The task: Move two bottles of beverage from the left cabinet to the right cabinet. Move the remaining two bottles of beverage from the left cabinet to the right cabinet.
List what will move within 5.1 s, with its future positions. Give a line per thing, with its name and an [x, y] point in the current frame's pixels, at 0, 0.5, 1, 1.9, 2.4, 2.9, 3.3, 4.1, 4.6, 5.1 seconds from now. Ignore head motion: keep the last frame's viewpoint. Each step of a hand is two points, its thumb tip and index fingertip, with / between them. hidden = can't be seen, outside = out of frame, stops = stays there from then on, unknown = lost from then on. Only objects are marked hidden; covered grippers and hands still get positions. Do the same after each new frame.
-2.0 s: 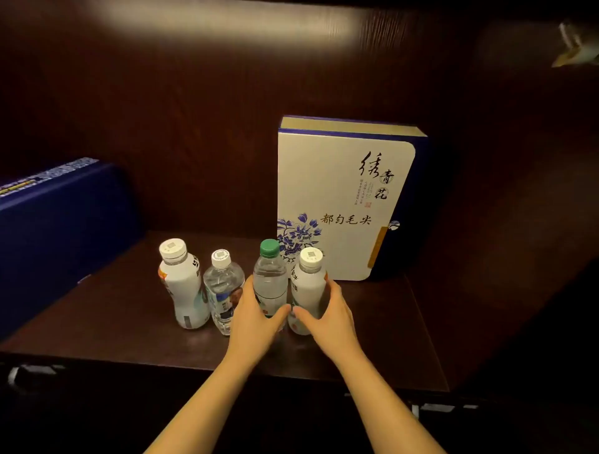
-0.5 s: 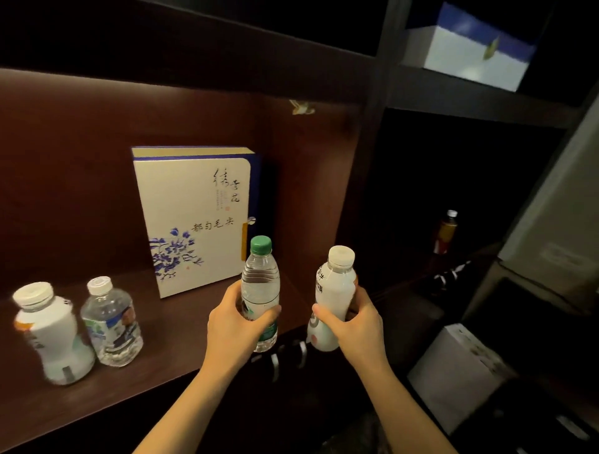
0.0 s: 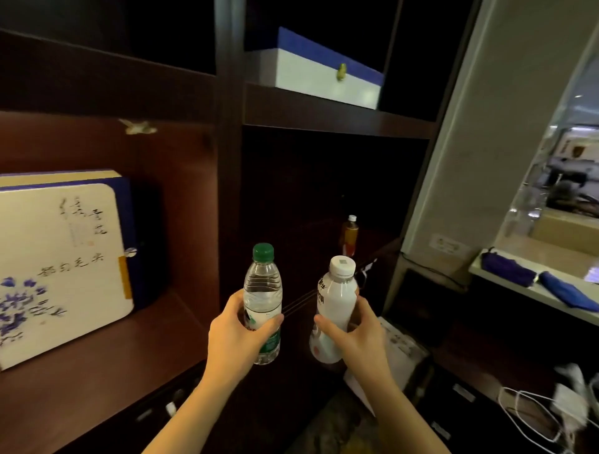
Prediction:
green-capped water bottle: [263, 304] [324, 272] [321, 243] [310, 245] stops
white drink bottle: [335, 308] [368, 276] [355, 248] [333, 241] [329, 242] stops
left hand: [282, 320]/[260, 290] [340, 284]/[319, 260] [335, 251]/[316, 237] [323, 247]/[304, 242] [322, 252]/[305, 246] [326, 251]/[306, 242] [326, 243]/[298, 239] [225, 358]/[214, 362] outside outside
right hand: [317, 318]/[343, 288] [359, 282]/[373, 261] [348, 251]/[359, 238] [333, 244]/[333, 234] [330, 247]/[329, 236] [331, 248]/[330, 234] [346, 233]/[348, 222] [268, 302]/[263, 296] [152, 390]/[148, 395] outside

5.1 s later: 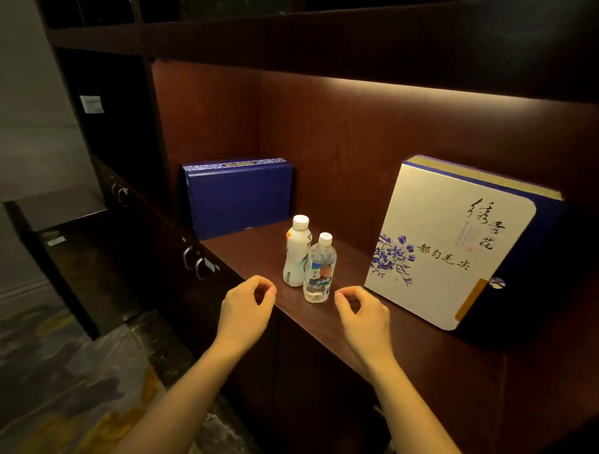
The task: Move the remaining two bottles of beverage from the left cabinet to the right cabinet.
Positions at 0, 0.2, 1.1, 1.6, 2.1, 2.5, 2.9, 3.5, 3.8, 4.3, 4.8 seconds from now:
white drink bottle: [297, 252] [297, 252] [296, 256] [302, 270] [350, 364] outside outside outside outside outside outside
white-capped clear water bottle: [320, 269] [320, 269] [326, 273] [355, 292] [471, 441] outside hidden outside outside outside outside
left hand: [273, 288]/[276, 290] [281, 268]/[280, 265] [307, 263]/[294, 245] [317, 282]/[300, 252] [378, 391]/[352, 325] outside outside outside outside outside outside
right hand: [337, 294]/[333, 294] [331, 273]/[339, 264] [309, 279]/[332, 258] [332, 296]/[361, 271] [430, 445]/[485, 388] outside unknown

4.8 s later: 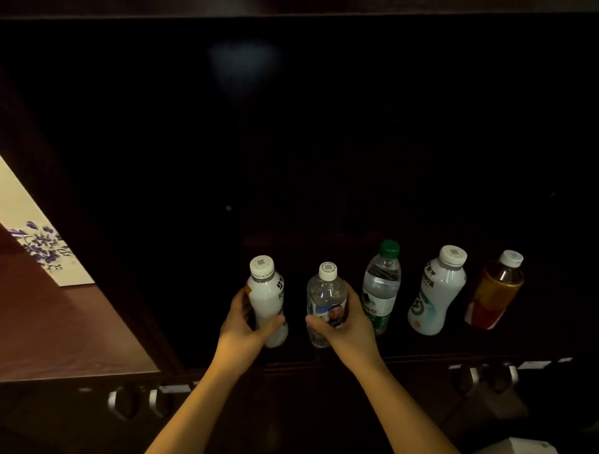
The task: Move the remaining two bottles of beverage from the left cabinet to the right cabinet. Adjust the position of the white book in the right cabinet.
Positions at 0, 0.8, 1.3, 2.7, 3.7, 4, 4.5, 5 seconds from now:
white floral book-shaped box: [33, 234] [33, 234] [33, 234] [33, 234] [87, 206] [86, 209] [77, 222] [67, 241]
left hand: [284, 320]/[249, 284] [238, 350]/[216, 312] [139, 398]/[135, 365] outside [5, 231]/[43, 236] [2, 230]/[38, 236] outside/[21, 253] outside/[2, 270]
right hand: [306, 320]/[339, 278] [315, 341]/[348, 299] [237, 375]/[245, 360] [5, 306]/[3, 314] [129, 225]/[159, 223] [126, 225]/[142, 234] [116, 243]/[121, 260] [95, 267]/[93, 294]

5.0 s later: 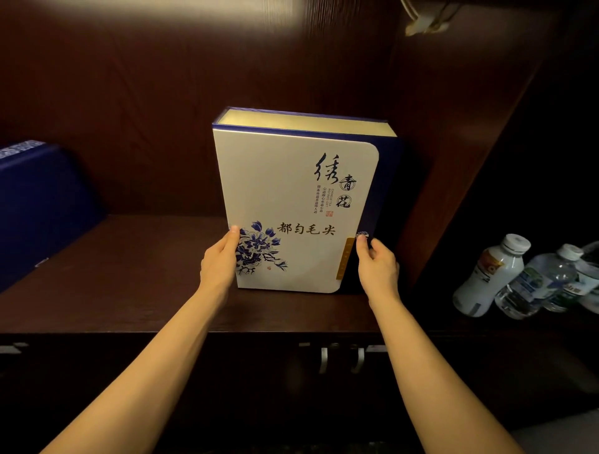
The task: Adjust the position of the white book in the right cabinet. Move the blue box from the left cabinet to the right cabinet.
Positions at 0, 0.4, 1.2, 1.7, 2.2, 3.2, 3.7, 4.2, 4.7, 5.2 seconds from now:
blue box with patterned stripe: [42, 211] [42, 211] [42, 211] [42, 211] [42, 211] outside outside outside outside outside
left hand: [235, 225]/[239, 231] [236, 229]/[236, 232] [168, 286]/[168, 293] outside outside outside outside outside outside outside
right hand: [361, 234]/[359, 258] [362, 237]/[355, 256] [288, 273]/[290, 271] [117, 280]/[119, 285] outside outside/[18, 156] outside/[13, 155] outside/[7, 156] outside outside

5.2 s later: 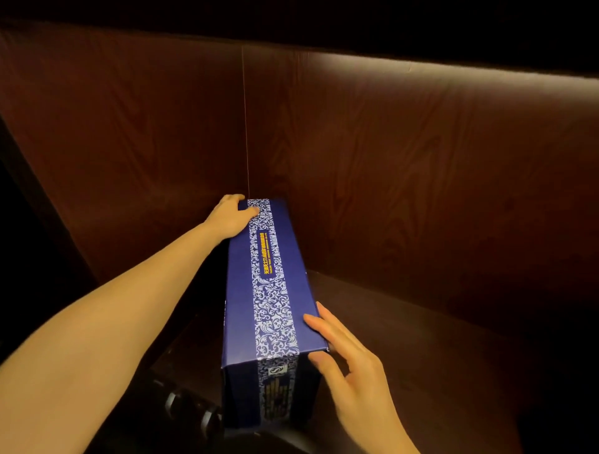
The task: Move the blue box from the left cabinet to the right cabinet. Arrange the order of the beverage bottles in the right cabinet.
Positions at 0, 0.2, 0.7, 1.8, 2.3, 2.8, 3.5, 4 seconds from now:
blue box with patterned stripe: [271, 304] [279, 308] [300, 307] [300, 307] [283, 320] [283, 320] hidden hidden
left hand: [258, 207]/[241, 196] [257, 208]/[239, 197] [243, 219]/[224, 208] [224, 246]/[202, 237] [205, 291]/[194, 269] [270, 391]/[264, 364] unknown
right hand: [309, 352]/[306, 314] [323, 348]/[319, 315] [395, 308]/[380, 294] [409, 268]/[395, 272] [421, 333]/[424, 315] outside unknown

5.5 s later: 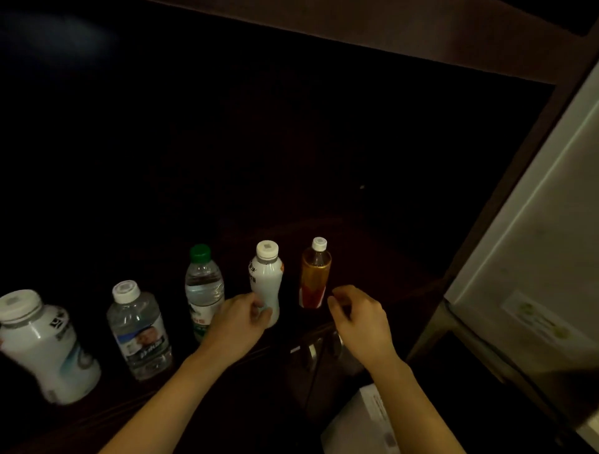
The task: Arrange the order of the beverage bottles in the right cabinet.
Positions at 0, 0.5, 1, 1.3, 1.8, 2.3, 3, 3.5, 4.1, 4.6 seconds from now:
left hand: [270, 308]/[264, 307] [283, 318]/[248, 286] [275, 323]/[255, 295] [282, 315]/[262, 291] [281, 318]/[251, 295] [281, 313]/[252, 295] [285, 313]/[247, 294] [265, 319]/[250, 307] [150, 346]/[122, 344] [144, 328]/[110, 308]
right hand: [331, 299]/[331, 294] [308, 295]/[328, 270] [293, 290]/[326, 270] [298, 290]/[322, 268] [306, 296]/[318, 267] [310, 292]/[317, 266] [313, 296]/[318, 263] [316, 302]/[317, 291] [229, 319]/[236, 291] [197, 320]/[217, 282]

